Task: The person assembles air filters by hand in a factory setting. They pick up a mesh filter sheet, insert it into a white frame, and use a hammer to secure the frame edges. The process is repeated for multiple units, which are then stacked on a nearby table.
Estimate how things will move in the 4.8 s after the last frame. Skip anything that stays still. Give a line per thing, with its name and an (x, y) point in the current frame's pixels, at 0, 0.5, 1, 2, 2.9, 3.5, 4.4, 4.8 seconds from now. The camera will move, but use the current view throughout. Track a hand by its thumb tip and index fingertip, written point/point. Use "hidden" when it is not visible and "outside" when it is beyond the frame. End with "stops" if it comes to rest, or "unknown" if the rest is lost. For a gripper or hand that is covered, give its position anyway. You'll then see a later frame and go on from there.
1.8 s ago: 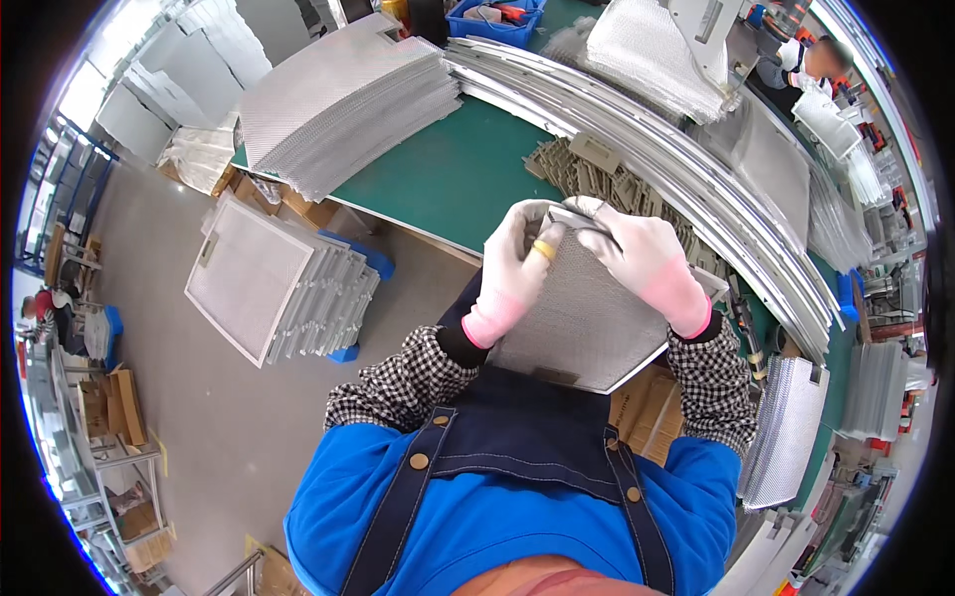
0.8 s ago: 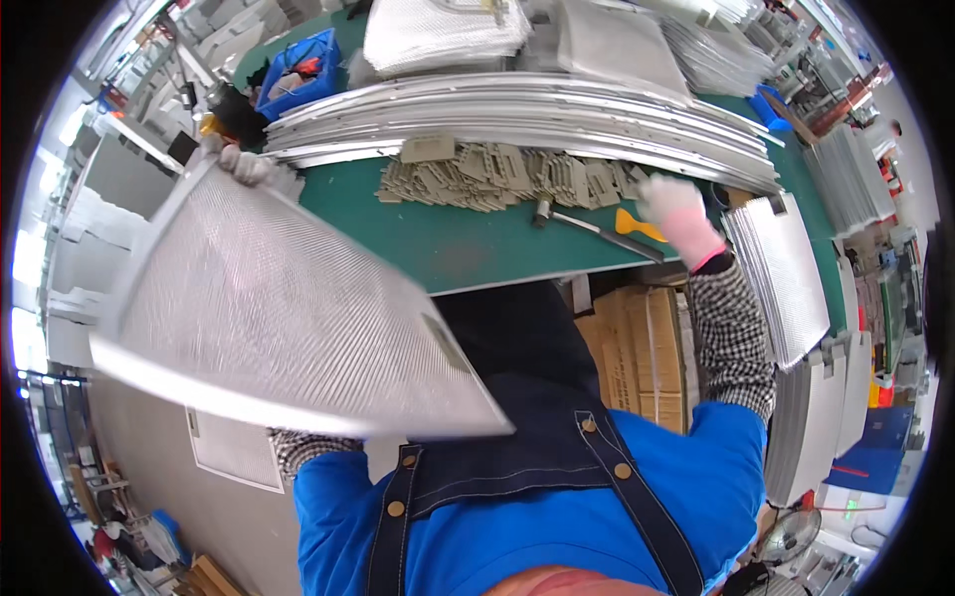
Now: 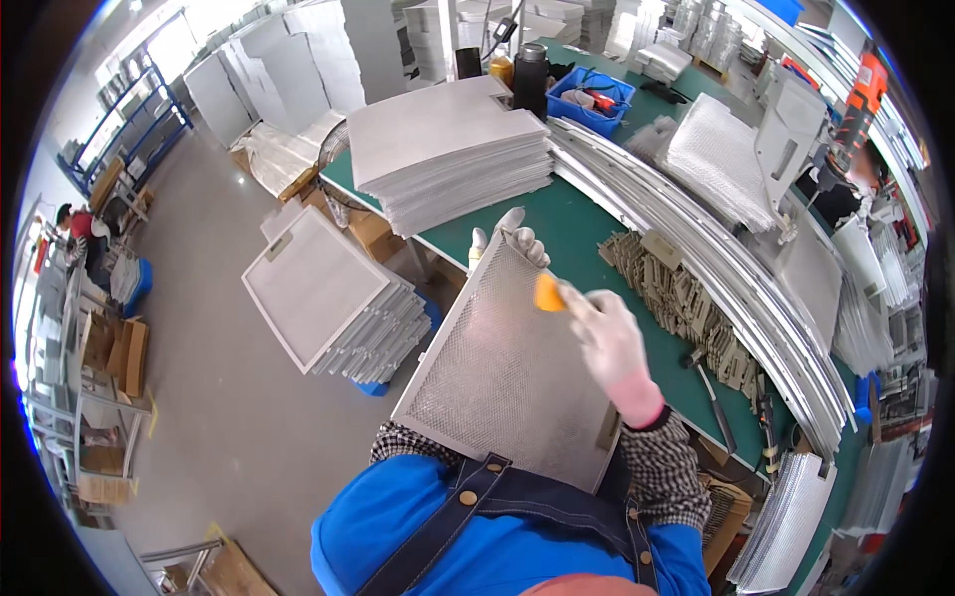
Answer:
framed metal mesh filter: (510, 372) (502, 374) (530, 384) (457, 239) (487, 263) (605, 248) (593, 233) (598, 235)
yellow plastic scraper: (555, 297) (490, 264) (653, 346) (737, 408) stops
small mallet hammer: (710, 393) (710, 393) (710, 393) (710, 393) (710, 393) (707, 395) (754, 276) (769, 313)
left hand: (473, 231)/(515, 216) (456, 247)/(503, 228) (478, 255)/(504, 280) (471, 80)/(490, 107) (408, 4)/(443, 33) (703, 298)/(709, 282) (711, 283)/(705, 257) (713, 279)/(710, 252)
right hand: (578, 317)/(566, 289) (513, 279)/(495, 252) (660, 364)/(660, 335) (651, 488)/(661, 479) (683, 373)/(682, 364) (693, 366)/(695, 362) (747, 290)/(747, 261) (764, 312)/(752, 315)

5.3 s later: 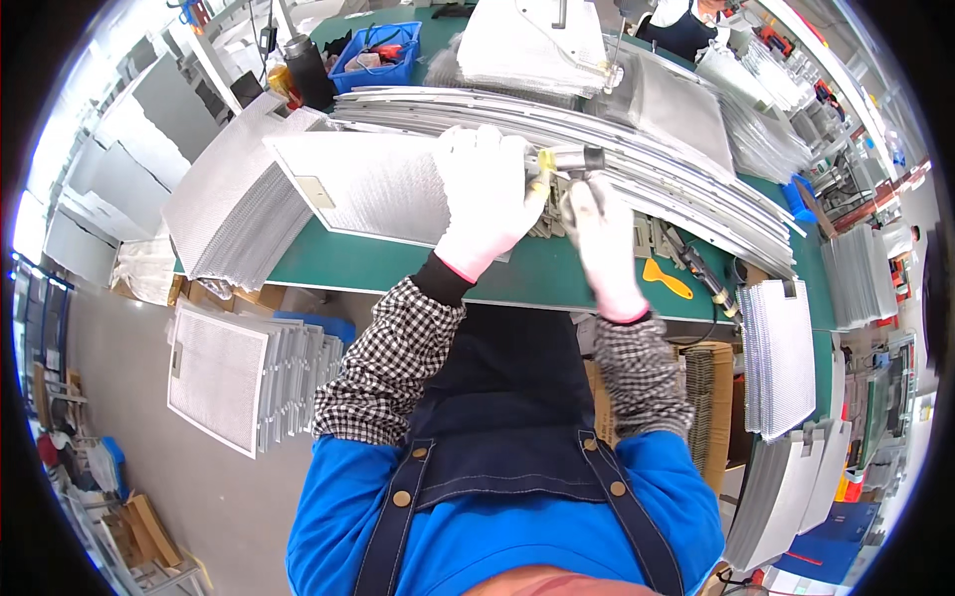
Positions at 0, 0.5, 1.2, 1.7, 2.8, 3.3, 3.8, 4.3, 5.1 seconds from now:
framed metal mesh filter: (403, 186) (402, 186) (420, 186) (416, 182) (419, 184) (414, 186) (397, 247) (418, 219) (492, 279)
small mallet hammer: (582, 182) (591, 152) (617, 270) stops
orange electric screwdriver with gray feeder: hidden hidden hidden (636, 9) (610, 41) (618, 71) (778, 97) (693, 69) (729, 58)
left hand: (541, 171)/(522, 150) (539, 178)/(528, 165) (562, 202)/(553, 188) (564, 188)/(552, 171) (569, 203)/(561, 183) (569, 206)/(562, 184) (252, 274)/(262, 257) (273, 197)/(268, 183) (394, 217)/(402, 210)
right hand: (575, 184)/(568, 198) (580, 178)/(581, 146) outside unknown

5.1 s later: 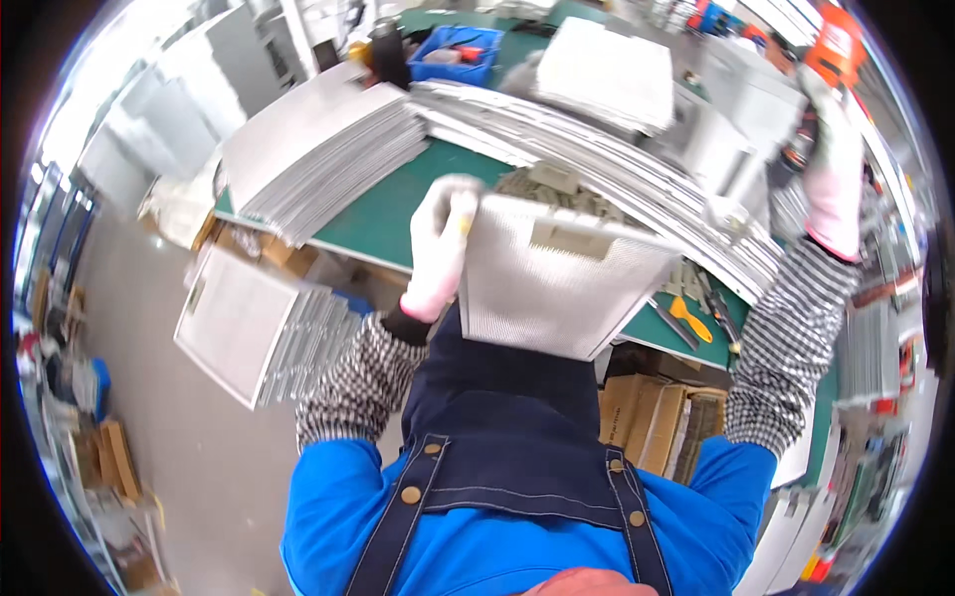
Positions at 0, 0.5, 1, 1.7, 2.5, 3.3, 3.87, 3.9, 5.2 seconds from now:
framed metal mesh filter: (555, 280) (571, 298) (572, 305) (557, 331) (577, 335) (585, 279) stops
orange electric screwdriver with gray feeder: (806, 119) (684, 100) (670, 102) (656, 139) (668, 120) (683, 106) (706, 105) (708, 105) (695, 101)
left hand: (472, 196)/(480, 192) (566, 251)/(572, 219) (566, 259)/(568, 241) (558, 297)/(571, 274) (575, 293)/(583, 272) (625, 152)/(589, 68) (658, 154)/(625, 56) (656, 156)/(624, 61) (624, 115)/(622, 95)
right hand: (813, 88)/(800, 63) (734, 1)/(703, 9) (719, 2)/(680, 13) (621, 119)/(610, 84) (652, 106)/(636, 80) (675, 80)/(687, 67) (690, 85)/(700, 77) (689, 87)/(699, 80) (678, 81)/(687, 75)

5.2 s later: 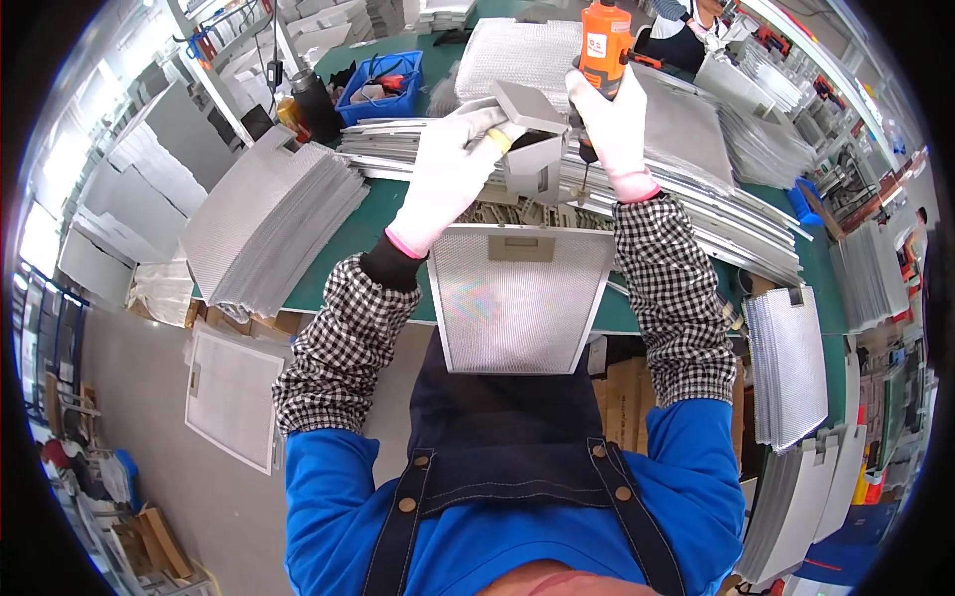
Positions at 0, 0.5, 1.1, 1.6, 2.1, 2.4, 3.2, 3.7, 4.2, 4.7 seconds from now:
framed metal mesh filter: (516, 301) (523, 314) (518, 333) (526, 350) (521, 336) (467, 283) (451, 246) (449, 256) (441, 252) (447, 347)
small mallet hammer: (619, 289) (619, 289) (619, 289) (619, 289) (619, 289) (619, 289) (701, 244) (312, 138) (364, 163) (616, 255)
orange electric screwdriver with gray feeder: (597, 86) (597, 79) (562, 122) (555, 163) (580, 146) (666, 81) outside stops
left hand: (513, 134)/(511, 111) (510, 263)/(508, 239) (516, 286)/(513, 259) (502, 301)/(501, 293) (485, 284)/(456, 232) (385, 261)/(380, 252) (362, 170)/(340, 173) (367, 167)/(362, 183) (372, 190)/(360, 189) (367, 280)/(370, 267)
right hand: (567, 75)/(577, 64) outside (519, 68)/outside (485, 141)/(475, 76) (540, 110)/(553, 47) (680, 62)/(693, 23) (705, 244)/(703, 228) (368, 159)/(351, 132) (412, 159)/(391, 126) (626, 270)/(621, 242)

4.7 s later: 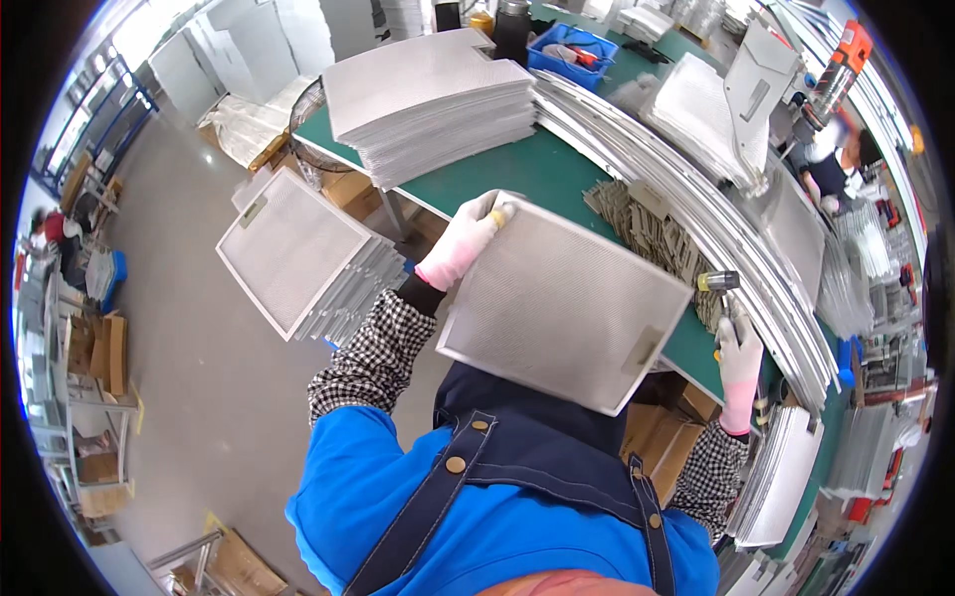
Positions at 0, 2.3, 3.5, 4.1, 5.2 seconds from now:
framed metal mesh filter: (560, 305) (283, 248) stops
small mallet hammer: (725, 305) (709, 337) stops
notched silver mesh sheet: (418, 77) (418, 77) (441, 69) (610, 271) (608, 303)
notched silver mesh sheet: (783, 477) hidden (805, 419) (735, 348) (603, 323)
left hand: (515, 207)/(516, 198) (218, 107)/(214, 103) (495, 2)/outside (548, 113)/(591, 119) (588, 182)/(616, 198)
right hand: (722, 322)/(726, 298) (874, 316)/(875, 300) (827, 417)/(837, 400) (785, 384)/(789, 373) (658, 346)/(656, 331)

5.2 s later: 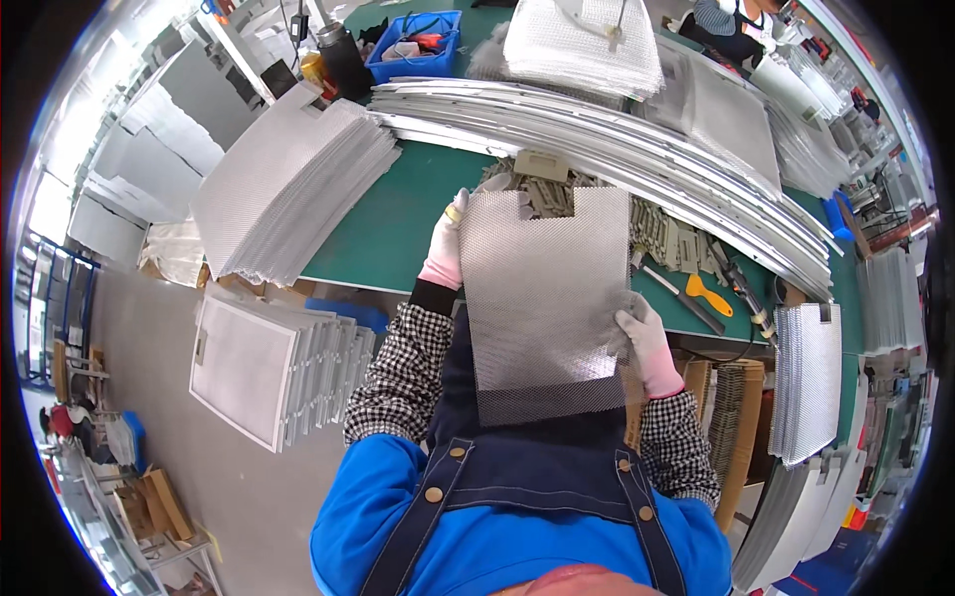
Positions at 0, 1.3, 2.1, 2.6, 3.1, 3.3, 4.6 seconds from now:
notched silver mesh sheet: (549, 316) (549, 293) (548, 298) (546, 308) (548, 310) (538, 294) (534, 299)
ribbed silver mesh sheet: (582, 40) (570, 27) (588, 4) (549, 305) (548, 306) (544, 290) (542, 296)
left hand: (461, 189)/(505, 184) (473, 195)/(507, 182) (476, 191)/(512, 182) (455, 181)/(509, 181) (456, 185)/(504, 185) (450, 187)/(497, 186) (439, 189)/(492, 185)
right hand: (618, 314)/(612, 296) (620, 40)/(633, 23) (661, 63)/(676, 50) (623, 314)/(618, 296) (619, 319)/(615, 300) (664, 290)/(661, 276) (808, 149)/(801, 151)

